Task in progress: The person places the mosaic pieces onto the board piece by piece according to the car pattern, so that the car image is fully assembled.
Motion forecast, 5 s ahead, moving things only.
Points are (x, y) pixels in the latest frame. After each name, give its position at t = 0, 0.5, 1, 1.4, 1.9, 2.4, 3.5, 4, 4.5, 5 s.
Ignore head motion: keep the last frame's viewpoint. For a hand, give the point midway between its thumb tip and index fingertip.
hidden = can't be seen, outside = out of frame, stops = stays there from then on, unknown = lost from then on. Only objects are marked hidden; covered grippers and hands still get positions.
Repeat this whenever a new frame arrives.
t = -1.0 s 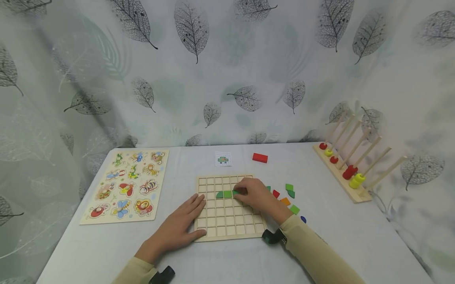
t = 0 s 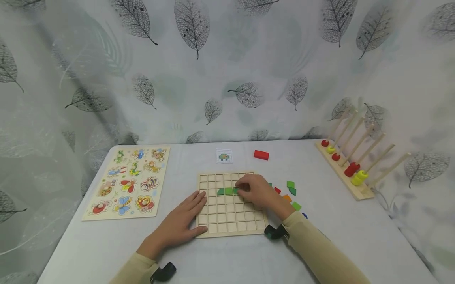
right hand: (239, 190) (249, 179) (263, 174) (271, 173) (273, 177) (270, 184) (268, 185) (268, 185) (269, 183) (271, 182)

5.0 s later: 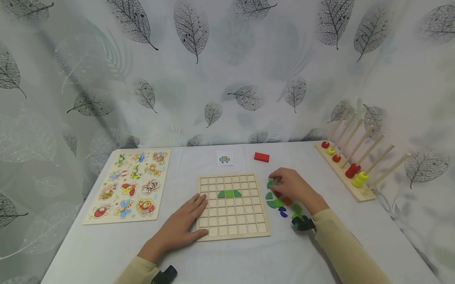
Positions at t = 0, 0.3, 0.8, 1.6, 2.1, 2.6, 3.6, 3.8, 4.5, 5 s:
dark green quarter-circle tile: (270, 184) (269, 185) (268, 185) (267, 184) (265, 181) (260, 181) (251, 183) (248, 184) (238, 186) (231, 188)
right hand: (271, 184) (271, 187) (270, 187) (270, 185) (267, 184) (263, 183) (253, 185) (251, 186) (240, 188) (234, 189)

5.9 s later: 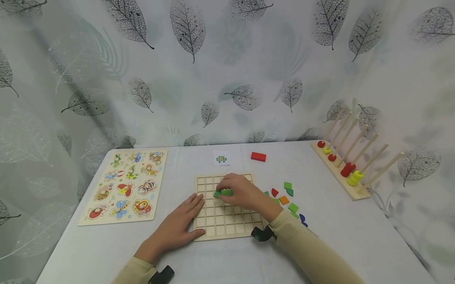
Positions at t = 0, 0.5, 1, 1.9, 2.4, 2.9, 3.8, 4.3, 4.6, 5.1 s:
dark green quarter-circle tile: (217, 194) (213, 197) (210, 201) stops
right hand: (219, 195) (214, 199) (211, 202) (211, 204) (211, 204) (218, 198) (243, 186) (255, 182) (265, 181) (280, 179)

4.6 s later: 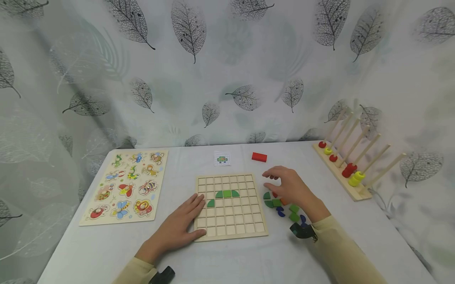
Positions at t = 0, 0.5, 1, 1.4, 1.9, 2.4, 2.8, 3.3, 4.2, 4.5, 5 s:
light green square tile: (289, 186) (289, 186) (289, 186) (289, 186) (288, 185) (288, 184) (287, 183) (287, 183) (281, 181) (280, 181) (276, 181)
right hand: (266, 182) (281, 180) (290, 181) (292, 184) (293, 186) (291, 185) (290, 184) (290, 185) (283, 183) (282, 183) (278, 184)

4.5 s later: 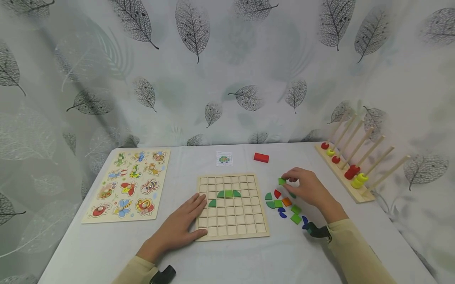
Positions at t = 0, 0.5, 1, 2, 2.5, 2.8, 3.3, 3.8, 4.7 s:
light green square tile: (282, 181) (278, 182) (272, 183) (260, 186) (251, 187) (247, 189) (240, 191) (233, 193) (222, 198)
right hand: (284, 184) (280, 185) (274, 186) (262, 190) (253, 190) (249, 192) (242, 194) (233, 196) (224, 200)

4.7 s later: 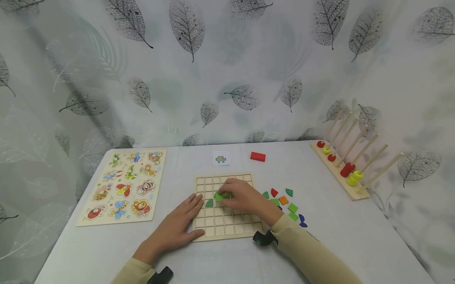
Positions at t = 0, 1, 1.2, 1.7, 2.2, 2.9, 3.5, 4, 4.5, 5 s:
right hand: (221, 199) (219, 204) (219, 204) (220, 204) (221, 201) (228, 196) (237, 192) (246, 189) (254, 188) (262, 186)

